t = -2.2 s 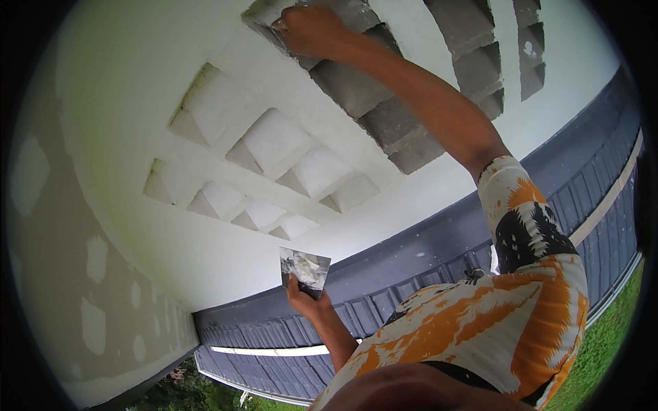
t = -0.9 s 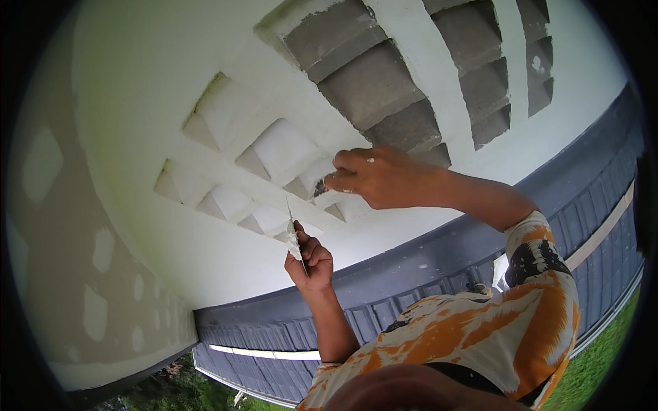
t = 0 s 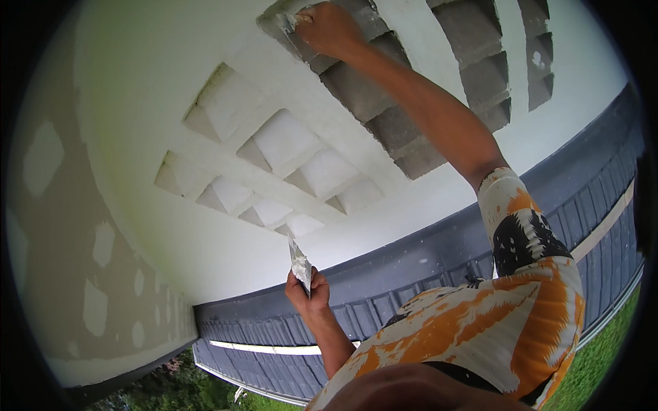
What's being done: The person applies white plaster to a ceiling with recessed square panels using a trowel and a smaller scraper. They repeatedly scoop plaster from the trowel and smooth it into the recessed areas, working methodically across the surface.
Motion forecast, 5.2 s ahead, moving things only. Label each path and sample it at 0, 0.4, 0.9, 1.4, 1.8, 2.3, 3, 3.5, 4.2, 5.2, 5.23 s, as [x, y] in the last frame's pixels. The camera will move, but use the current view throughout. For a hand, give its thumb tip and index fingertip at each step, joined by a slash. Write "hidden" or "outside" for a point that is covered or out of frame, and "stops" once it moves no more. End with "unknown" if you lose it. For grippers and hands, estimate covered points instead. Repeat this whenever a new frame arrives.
small wooden-handled scraper: [292, 21] [296, 14] [295, 20] [307, 26] [278, 24] [285, 27] [294, 45] [301, 48] [299, 26] [314, 70] [314, 69]
left hand: [293, 267]/[296, 262] [295, 275]/[295, 269] [293, 278]/[295, 275] [293, 279]/[294, 276] [294, 272]/[297, 267] [298, 263]/[302, 259] [302, 267]/[304, 263] stops
right hand: [301, 28]/[306, 32] [300, 12]/[300, 20] [287, 7]/[288, 10] [299, 16]/[300, 19] [287, 20]/[292, 25] [306, 37]/[302, 35] [305, 46]/[291, 40] [316, 52]/[301, 44] [314, 35]/[316, 30] [330, 73]/[318, 64] [331, 73]/[319, 62]

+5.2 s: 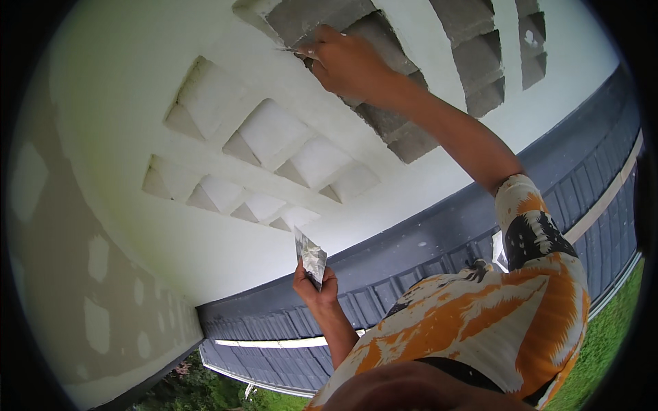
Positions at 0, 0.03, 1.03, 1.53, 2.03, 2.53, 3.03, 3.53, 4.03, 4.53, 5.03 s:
wide flat metal trowel blade: [311, 257] [311, 257] [317, 247] [317, 251] [314, 252] [316, 252] [322, 258] [325, 240] [325, 248] [308, 241] [296, 217]
small wooden-handled scraper: [299, 50] [299, 49] [300, 51] [293, 22] [261, 5] [268, 3] [286, 53] [359, 183] [410, 190] [388, 207] [341, 222]
left hand: [301, 259]/[304, 252] [301, 259]/[304, 253] [306, 253]/[310, 248] [306, 256]/[308, 251] [304, 255]/[308, 250] [306, 253]/[310, 247] [311, 260]/[314, 254] [319, 242]/[321, 238] [321, 255]/[323, 243] [295, 241]/[300, 232] [277, 221]/[275, 206]
right hand: [316, 52]/[304, 44] [318, 52]/[304, 42] [310, 69]/[300, 61] [294, 12]/[307, 15] outside [282, 17]/[262, 12] [300, 72]/[285, 66] [368, 194]/[354, 181] [420, 193]/[414, 192] [395, 211]/[391, 213] [368, 226]/[338, 226]

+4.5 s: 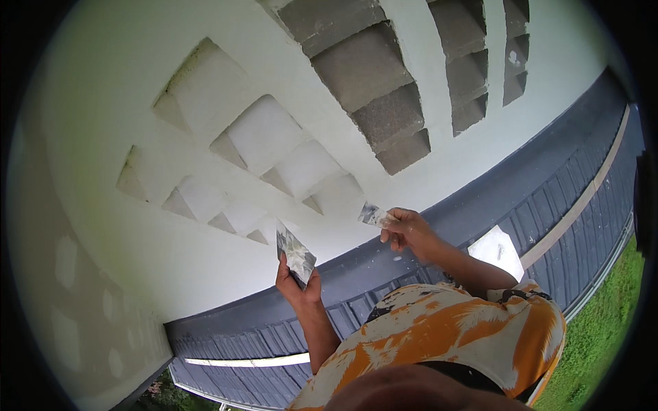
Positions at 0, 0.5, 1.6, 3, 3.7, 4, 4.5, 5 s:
wide flat metal trowel blade: [296, 254] [288, 226] [309, 251] [304, 257] [308, 245] [310, 247] [312, 243] [303, 225]
small wooden-handled scraper: [380, 218] [343, 229] outside [291, 7] outside outside outside [351, 139]
left hand: [282, 253]/[287, 243] [268, 230]/[265, 214] [291, 251]/[287, 239] [288, 260]/[286, 248] [291, 245]/[291, 233] [293, 247]/[291, 235] [293, 244]/[294, 232] [290, 224]/[295, 215]
right hand: [387, 222]/[383, 224] [371, 233]/[341, 233] outside outside outside outside outside [361, 147]/[351, 141]

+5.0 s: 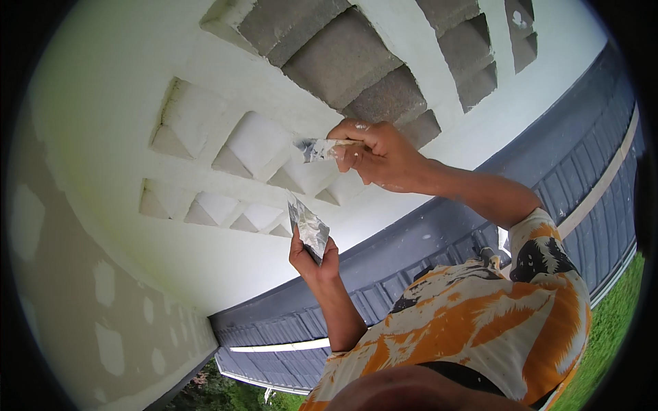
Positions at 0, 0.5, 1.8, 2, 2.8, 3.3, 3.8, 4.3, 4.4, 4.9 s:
wide flat metal trowel blade: [308, 228] [292, 246] [300, 230] [304, 227] [312, 264] [301, 253] [293, 214] [293, 217] [294, 216] [290, 234]
small wooden-handled scraper: [327, 150] [336, 114] [425, 217] [419, 218] outside [299, 105] [332, 221] [324, 221] [322, 224] [336, 144]
left hand: [296, 228]/[300, 219] [285, 246]/[288, 230] [285, 232]/[287, 219] [289, 231]/[292, 216] [300, 269]/[302, 258] [286, 256]/[287, 244] [275, 222]/[275, 208] [279, 217]/[278, 207] [281, 214]/[279, 206] [277, 235]/[277, 223]
right hand: [338, 157]/[327, 152] [361, 124]/[344, 119] [429, 219]/[429, 210] [424, 218]/[427, 208] outside [327, 104]/[302, 102] [341, 222]/[336, 221] [344, 225]/[319, 222] [346, 231]/[318, 230] [348, 148]/[344, 144]

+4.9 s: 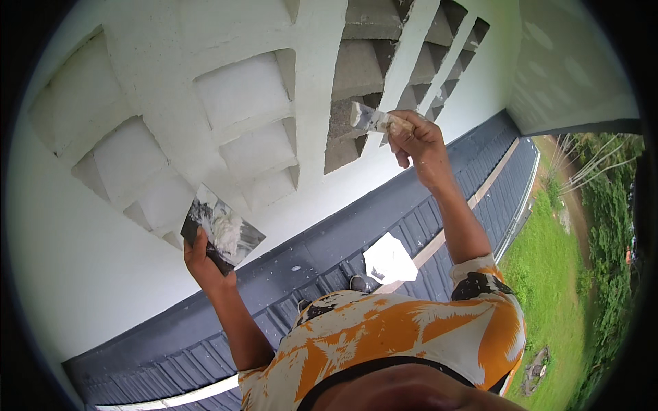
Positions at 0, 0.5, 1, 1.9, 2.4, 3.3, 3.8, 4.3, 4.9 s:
wide flat metal trowel blade: [221, 229] [266, 281] [263, 287] [260, 288] [263, 288] [252, 204] [264, 199] [235, 194] [200, 110]
small wooden-handled scraper: [376, 120] outside [397, 5] [413, 21] [412, 26] [321, 197] [317, 194] [344, 163] [423, 6]
left hand: [204, 229]/[201, 214] [253, 282]/[250, 272] [249, 288]/[248, 280] [246, 289]/[244, 281] [250, 290]/[248, 281] [233, 207]/[230, 194] [249, 196]/[246, 186] [211, 197]/[209, 187] [173, 134]/[171, 122]
right hand: [395, 125]/[383, 123] [404, 10]/[402, 4] [399, 22]/[402, 21] [421, 38]/[417, 28] [419, 35]/[418, 34] [352, 198]/[325, 191] [344, 193]/[315, 197] [359, 156]/[351, 157] [435, 28]/[422, 10]

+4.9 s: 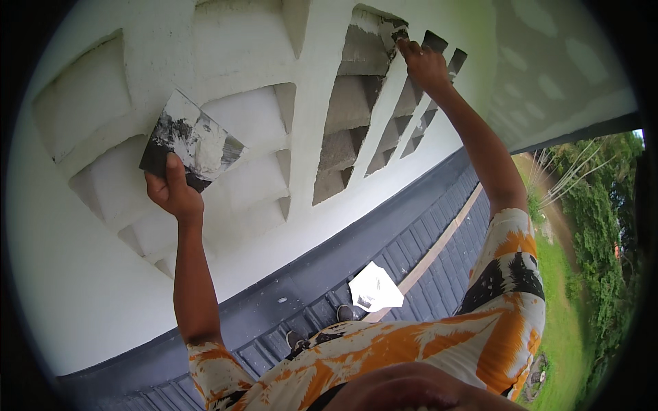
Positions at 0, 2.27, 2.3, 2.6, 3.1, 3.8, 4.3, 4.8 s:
wide flat metal trowel blade: [193, 142] [253, 300] [254, 299] [254, 293] [263, 276] [350, 222] [327, 220] [292, 239]
small wooden-handled scraper: [402, 39] [397, 59] [395, 56] [399, 74] [430, 210] [379, 230] [361, 224] [403, 140]
left hand: [167, 164]/[163, 152] [236, 308]/[234, 301] [237, 307]/[234, 300] [238, 299]/[237, 290] [256, 271]/[247, 262] [338, 219]/[338, 213] [319, 219]/[316, 211] [280, 241]/[271, 230]
right hand: [413, 60]/[401, 43] [410, 78]/[399, 66] [408, 73]/[398, 61] [410, 80]/[407, 77] [435, 211]/[433, 211] [394, 245]/[380, 236] [375, 232]/[365, 225] [409, 146]/[405, 142]

